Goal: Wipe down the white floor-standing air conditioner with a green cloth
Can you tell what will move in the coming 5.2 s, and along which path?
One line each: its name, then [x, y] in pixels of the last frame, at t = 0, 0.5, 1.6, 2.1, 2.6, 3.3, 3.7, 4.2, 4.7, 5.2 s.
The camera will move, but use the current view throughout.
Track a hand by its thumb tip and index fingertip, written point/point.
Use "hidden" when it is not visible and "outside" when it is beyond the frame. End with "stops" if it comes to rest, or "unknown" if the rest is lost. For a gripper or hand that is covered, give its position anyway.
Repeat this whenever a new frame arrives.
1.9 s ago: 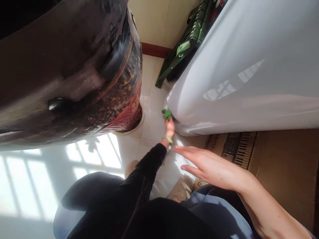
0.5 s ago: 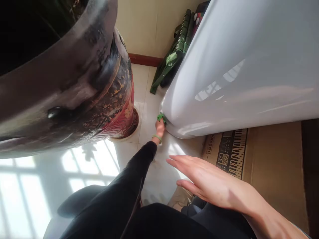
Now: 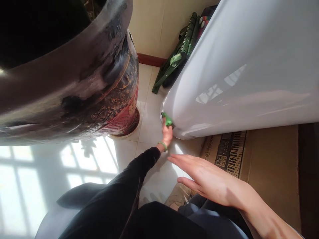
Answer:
green cleaning cloth: [167, 120] [161, 102] [165, 96] [190, 88] [172, 90] [179, 82] [178, 82] [205, 86] [179, 111] [181, 109]
left hand: [169, 123]/[167, 117] [163, 103]/[162, 105] [166, 96]/[168, 94] [191, 94]/[192, 78] [174, 95]/[175, 86] [182, 87]/[182, 76] [180, 88]/[181, 77] [208, 101]/[208, 71] [182, 115]/[177, 105] [185, 114]/[183, 102]
right hand: [180, 178]/[168, 160] [187, 182]/[177, 161] [188, 180]/[178, 160] [186, 179]/[176, 159] [185, 178]/[175, 159] [181, 176]/[172, 157] [182, 178]/[173, 158] [183, 180]/[173, 159] [187, 181]/[176, 160] [187, 183]/[176, 161]

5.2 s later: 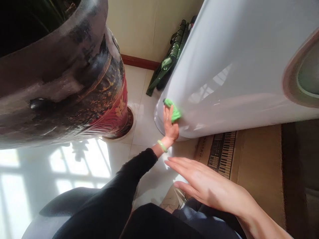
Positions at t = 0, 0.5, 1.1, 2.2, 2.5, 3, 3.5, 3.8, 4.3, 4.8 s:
green cleaning cloth: [172, 111] [167, 100] [170, 111] [161, 96] [164, 119] [163, 104] [158, 111] [166, 113] [169, 113] [165, 108]
left hand: [176, 116]/[174, 104] [170, 111]/[171, 99] [172, 116]/[171, 103] [161, 97]/[163, 90] [169, 123]/[164, 113] [164, 108]/[164, 98] [162, 115]/[160, 106] [167, 117]/[166, 107] [171, 120]/[170, 107] unknown
right hand: [176, 185]/[166, 163] [172, 184]/[163, 163] [169, 181]/[161, 161] [175, 181]/[166, 160] [174, 187]/[164, 164] [176, 188]/[167, 165] [176, 193]/[167, 168] [175, 190]/[165, 166] [172, 186]/[162, 165] [173, 186]/[165, 165]

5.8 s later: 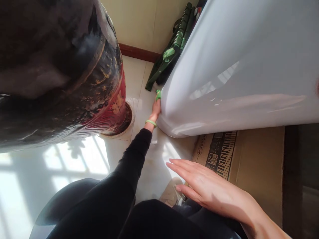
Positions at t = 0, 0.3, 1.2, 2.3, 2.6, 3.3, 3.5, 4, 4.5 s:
green cleaning cloth: [159, 95] [158, 108] [164, 89] [202, 71] [195, 90] [168, 91] [200, 50] [194, 121] [176, 127]
left hand: [159, 98]/[161, 92] [161, 112]/[160, 104] [165, 97]/[165, 86] [211, 95]/[206, 63] [205, 109]/[200, 83] [169, 96]/[168, 83] [198, 71]/[205, 36] [204, 134]/[206, 127] [172, 135]/[179, 135]
right hand: [177, 188]/[168, 166] [179, 197]/[168, 171] [183, 193]/[171, 169] [177, 186]/[167, 167] [179, 183]/[170, 167] [215, 139]/[203, 120] [266, 131]/[236, 116] [288, 149]/[251, 124] [310, 153]/[269, 145]

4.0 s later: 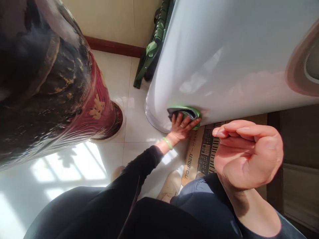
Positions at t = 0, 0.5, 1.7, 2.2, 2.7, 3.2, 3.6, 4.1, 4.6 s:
green cleaning cloth: [185, 116] [168, 123] [165, 131] [183, 134] [190, 132] [201, 136] [191, 143] [188, 133] [180, 123]
left hand: [195, 127]/[196, 121] [166, 131]/[172, 131] [163, 134]/[167, 133] [179, 124]/[177, 128] [186, 120]/[187, 122] [197, 137]/[193, 137] [205, 138]/[199, 136] [190, 127]/[187, 123] [180, 131]/[173, 110]
right hand: [265, 139]/[231, 117] [283, 143]/[247, 138] [272, 135]/[236, 134] [183, 144]/[188, 136] [207, 131]/[204, 131] [221, 122]/[218, 123] [212, 125]/[210, 121] [198, 134]/[188, 132] [201, 133]/[189, 122]

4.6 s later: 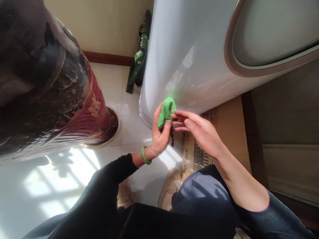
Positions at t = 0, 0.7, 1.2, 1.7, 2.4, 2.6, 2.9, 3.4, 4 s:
green cleaning cloth: [167, 114] [187, 104] [185, 56] [153, 118] [179, 86] [193, 113] [164, 120] [190, 94] hidden
left hand: [168, 121]/[161, 103] [185, 116]/[194, 112] [208, 74]/[193, 32] [154, 118]/[151, 111] [197, 100]/[188, 80] [189, 122]/[194, 117] [164, 125]/[167, 125] [198, 108]/[203, 97] unknown
right hand: [183, 118]/[174, 112] [251, 110]/[229, 107] [257, 106]/[234, 104] [258, 105]/[232, 101] [274, 107]/[239, 100] [271, 106]/[234, 99] [279, 105]/[240, 101] [289, 107]/[258, 95] [312, 116]/[291, 99]

